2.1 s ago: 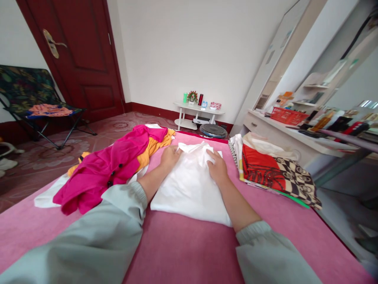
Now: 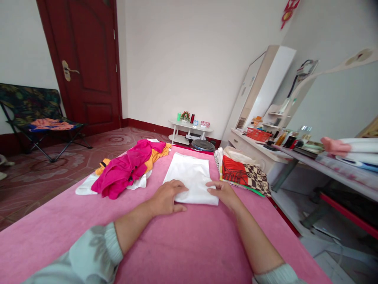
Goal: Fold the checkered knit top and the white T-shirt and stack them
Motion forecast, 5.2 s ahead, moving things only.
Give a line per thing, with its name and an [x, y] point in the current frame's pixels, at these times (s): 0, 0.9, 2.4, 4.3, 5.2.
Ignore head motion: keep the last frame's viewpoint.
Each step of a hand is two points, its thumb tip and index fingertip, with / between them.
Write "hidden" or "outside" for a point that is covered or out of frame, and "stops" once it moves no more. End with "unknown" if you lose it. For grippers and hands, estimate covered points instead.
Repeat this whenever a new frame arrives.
white T-shirt: [191, 178] [192, 195] [188, 200] [187, 193] [186, 185]

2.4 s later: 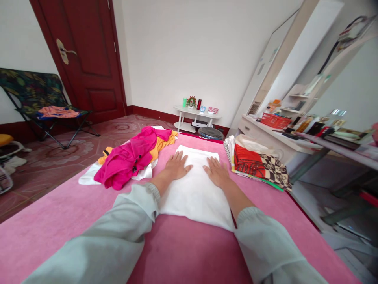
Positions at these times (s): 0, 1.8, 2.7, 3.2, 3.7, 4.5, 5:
white T-shirt: [196, 189] [196, 185] [196, 177] [172, 144] [196, 197] [193, 194] [192, 194]

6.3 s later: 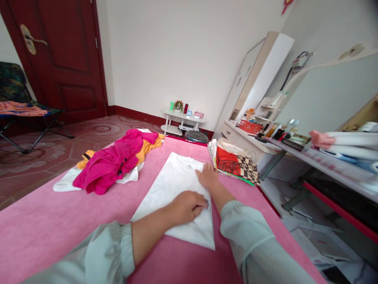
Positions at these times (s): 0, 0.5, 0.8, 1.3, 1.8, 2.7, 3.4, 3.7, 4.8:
white T-shirt: [180, 193] [180, 200] [180, 200] [180, 199] [181, 199] [180, 199] [180, 199] [180, 199] [186, 207]
left hand: [202, 206]/[209, 209] [181, 181]/[181, 170] [185, 172]/[181, 160] [171, 157]/[169, 152] [172, 159]/[172, 158] [172, 155]/[174, 150] [176, 167]/[174, 158] [157, 198]/[164, 175] [168, 197]/[163, 189]
right hand: [198, 170]/[205, 162] [191, 179]/[198, 170] [190, 177]/[198, 168] [192, 171]/[201, 164] unknown

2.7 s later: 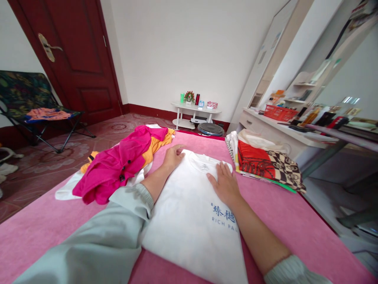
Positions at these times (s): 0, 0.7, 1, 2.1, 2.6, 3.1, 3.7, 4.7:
white T-shirt: [195, 211] [195, 214] [195, 214] [203, 229] [218, 231] [220, 230] hidden [276, 157]
left hand: [184, 153]/[186, 147] [188, 169]/[186, 157] [165, 211]/[174, 180] [178, 214]/[173, 200] [207, 199]/[209, 186] [201, 174]/[203, 161] [190, 173]/[191, 164] [191, 174]/[193, 166]

